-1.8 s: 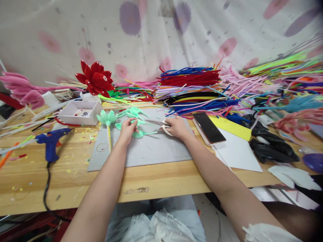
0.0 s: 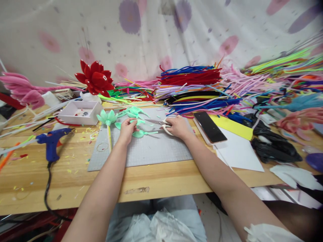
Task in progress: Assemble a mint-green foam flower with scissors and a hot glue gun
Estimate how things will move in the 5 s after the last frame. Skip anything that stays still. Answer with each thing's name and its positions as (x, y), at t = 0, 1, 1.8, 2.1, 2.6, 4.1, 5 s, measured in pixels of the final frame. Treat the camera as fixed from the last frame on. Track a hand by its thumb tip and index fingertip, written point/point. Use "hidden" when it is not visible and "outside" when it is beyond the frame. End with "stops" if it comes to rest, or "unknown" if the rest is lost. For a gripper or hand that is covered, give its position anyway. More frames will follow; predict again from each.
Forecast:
mint-green leaf with stalk: (137, 121) (137, 121) (137, 121) (137, 121) (137, 121) (132, 130) hidden

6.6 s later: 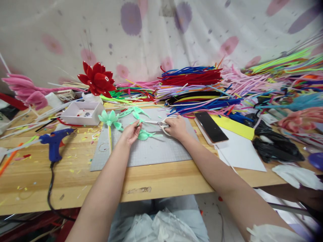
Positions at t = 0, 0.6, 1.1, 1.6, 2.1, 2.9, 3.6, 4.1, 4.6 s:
left hand: (139, 121)/(139, 121) (139, 121)/(139, 122) (140, 120)/(139, 121) (141, 120)/(139, 121) (141, 120)/(139, 121) (140, 120)/(139, 121) (139, 119)/(137, 120) (131, 120)/(134, 115) (133, 113)/(136, 111)

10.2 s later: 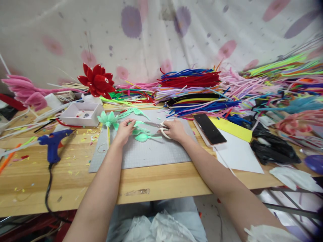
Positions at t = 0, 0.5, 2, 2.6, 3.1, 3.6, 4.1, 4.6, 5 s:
white-handled scissors: (160, 126) (160, 127) (161, 125) (162, 124) (164, 123) (165, 121) (165, 120) (161, 124) (161, 125)
mint-green leaf with stalk: (137, 111) (137, 111) (137, 111) (137, 111) (138, 111) (137, 106) (141, 121) (138, 124) (137, 122)
left hand: (138, 120)/(136, 122) (138, 121)/(136, 122) (138, 121)/(136, 122) (134, 120)/(134, 121) (137, 113)/(140, 109) (139, 106)/(139, 105) (140, 123)/(143, 120) (141, 127)/(140, 124) (135, 124)/(136, 120)
right hand: (159, 130)/(164, 130) (160, 130)/(165, 130) (159, 129)/(165, 128) (160, 127)/(167, 128) (162, 125)/(167, 128) (163, 124)/(169, 127) (163, 123)/(167, 126) (160, 128)/(165, 129) (160, 128)/(165, 128)

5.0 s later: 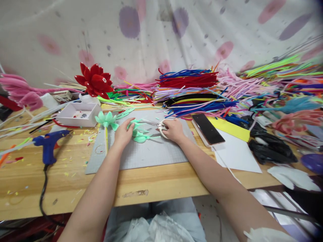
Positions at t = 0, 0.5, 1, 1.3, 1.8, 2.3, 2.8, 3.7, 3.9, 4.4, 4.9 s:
left hand: (134, 124)/(135, 121) (136, 122)/(132, 125) (136, 123)/(131, 127) (136, 123)/(131, 127) (136, 123)/(130, 127) (136, 124)/(130, 127) (136, 123)/(130, 127) (136, 122)/(131, 126) (137, 122)/(131, 126) (136, 122)/(131, 126) (129, 120)/(124, 124)

